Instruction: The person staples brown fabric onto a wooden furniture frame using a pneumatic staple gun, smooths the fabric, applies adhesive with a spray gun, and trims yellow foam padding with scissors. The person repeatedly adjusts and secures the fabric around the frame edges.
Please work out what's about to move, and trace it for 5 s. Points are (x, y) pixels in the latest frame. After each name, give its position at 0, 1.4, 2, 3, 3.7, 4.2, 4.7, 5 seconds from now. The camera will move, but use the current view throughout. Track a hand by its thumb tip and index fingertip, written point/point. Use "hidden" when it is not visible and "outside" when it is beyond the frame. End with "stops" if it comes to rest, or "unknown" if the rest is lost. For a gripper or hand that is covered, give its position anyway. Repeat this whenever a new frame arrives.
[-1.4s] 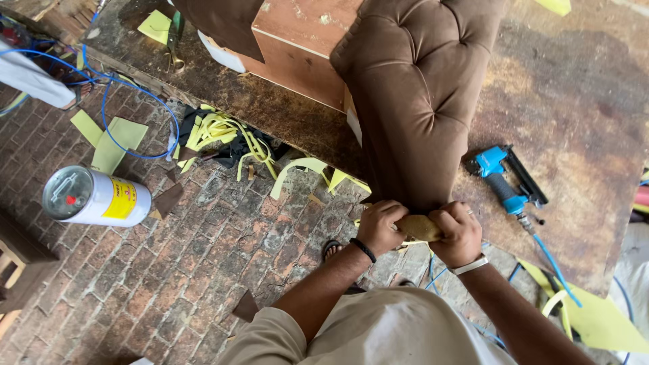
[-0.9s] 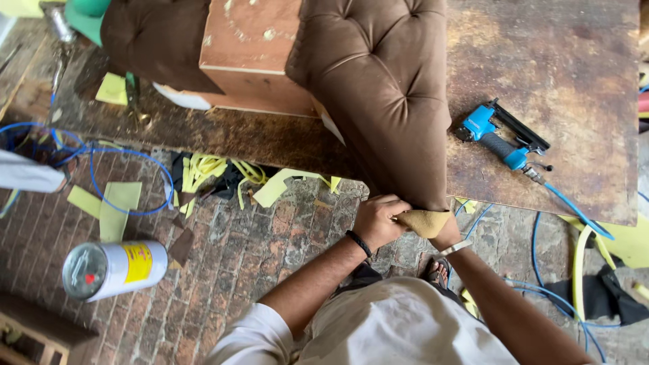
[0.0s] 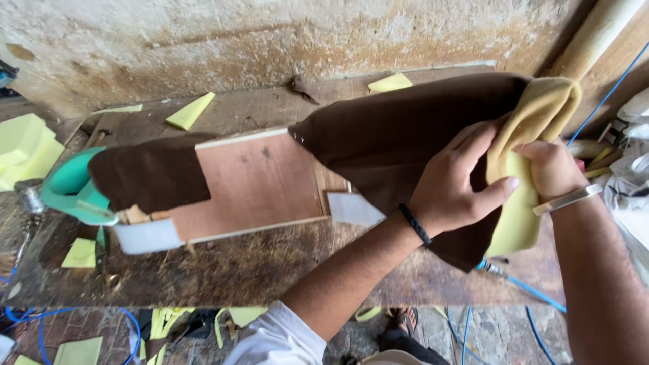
padded wooden furniture frame: (299, 188) (321, 172) (350, 162) stops
brown upholstery fabric: (416, 142) (386, 88) (385, 55) (380, 46) (373, 48) (385, 42) (391, 41) (393, 38)
left hand: (514, 184)/(504, 129) (413, 30)/outside (398, 14)/(390, 2) (402, 59)/(401, 27) (398, 57)/(404, 21) (404, 47)/(401, 14) (410, 43)/(407, 10) (413, 43)/(408, 11)
right hand: (514, 146)/(498, 135) (436, 7)/outside (417, 6)/(428, 11) (466, 46)/(472, 49) (444, 4)/(450, 12) outside/(447, 5) (442, 191)/(440, 199) (447, 256)/(449, 253)

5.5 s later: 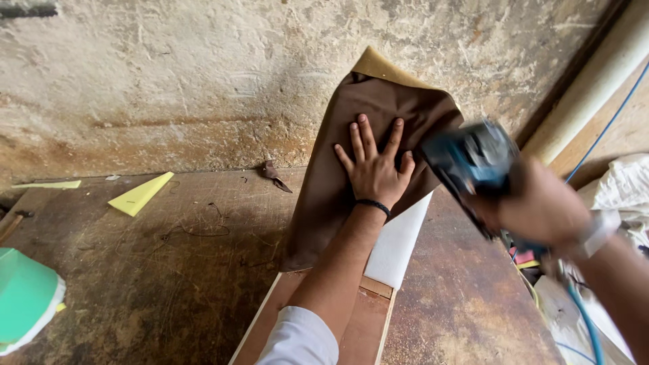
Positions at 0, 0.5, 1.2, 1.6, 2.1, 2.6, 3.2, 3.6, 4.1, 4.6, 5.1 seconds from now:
blue pneumatic staple gun: (475, 167) (404, 119) (335, 318) (322, 330) (322, 330) (317, 323) (408, 219) (389, 165) (373, 191) (373, 212) (361, 242)
brown upholstery fabric: (370, 157) (360, 158) (370, 147) (367, 144) (375, 144) (374, 148) (376, 137) (375, 136) (375, 128) (381, 135) (386, 134)
left hand: (408, 153)/(397, 122) (409, 158)/(398, 136) (294, 205)/(299, 200) (348, 216)/(343, 199) (328, 171)/(325, 154) (360, 176)/(365, 150) (363, 183)/(368, 163) (364, 183)/(363, 165) (352, 193)/(313, 161) (346, 219)/(319, 184) (329, 227)/(321, 185)
right hand: (466, 205)/(480, 210) (413, 143)/(430, 138) (358, 336)/(334, 293) (350, 251)/(336, 239) (370, 215)/(360, 200) (340, 358)/(331, 314) (408, 245)/(409, 225) (394, 192)/(405, 183) (382, 212)/(392, 202) (380, 234)/(393, 227) (373, 259)/(385, 247)

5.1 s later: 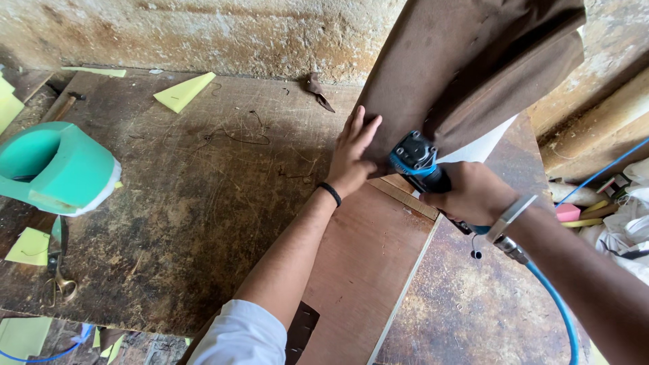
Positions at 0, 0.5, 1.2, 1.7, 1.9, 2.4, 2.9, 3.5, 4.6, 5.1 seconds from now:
blue pneumatic staple gun: (426, 172) (438, 189) (454, 191) (428, 164) (436, 170) (467, 198) (459, 204) (454, 207) (439, 209) (501, 90)
brown upholstery fabric: (467, 71) (467, 69) (455, 71) (461, 66) (458, 67) (455, 73) (456, 78) (456, 88) (460, 99) (445, 99)
left hand: (376, 163)/(379, 116) (362, 146)/(370, 113) (391, 155)/(358, 97) (370, 145)/(363, 98) (383, 138)/(362, 97) (409, 131)/(360, 85) (436, 92)/(385, 46) (441, 96)/(396, 32) (447, 81)/(404, 17) (441, 83)/(406, 17)
right hand: (424, 198)/(437, 190) (429, 220)/(439, 216) (437, 217)/(446, 218) (423, 191)/(439, 183) (428, 196)/(445, 194) (448, 215)/(464, 232) (444, 221)/(461, 232) (441, 227)/(457, 229) (437, 233)/(447, 222) (487, 121)/(489, 122)

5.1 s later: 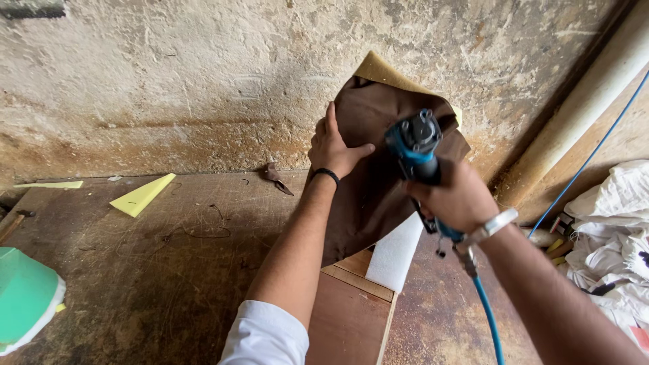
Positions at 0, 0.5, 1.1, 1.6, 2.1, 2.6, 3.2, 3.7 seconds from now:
blue pneumatic staple gun: (419, 157) (405, 142) (548, 285) outside outside outside stops
padded wooden furniture frame: (353, 284) (353, 284) (353, 284) (353, 284) (353, 284) (353, 284) outside (218, 280)
brown upholstery fabric: (380, 162) (383, 161) (432, 185) (447, 221) (440, 220) (414, 202) stops
left hand: (371, 151)/(329, 101) (370, 153)/(329, 101) (404, 176)/(379, 115) (427, 196)/(414, 148) (397, 176)/(379, 166) outside outside (279, 283)/(254, 242)
right hand: (409, 190)/(413, 189) (401, 175)/(413, 169) (509, 304)/(519, 311) outside outside (472, 338)/(490, 307) (532, 300)/(486, 265) (448, 227)/(458, 204)

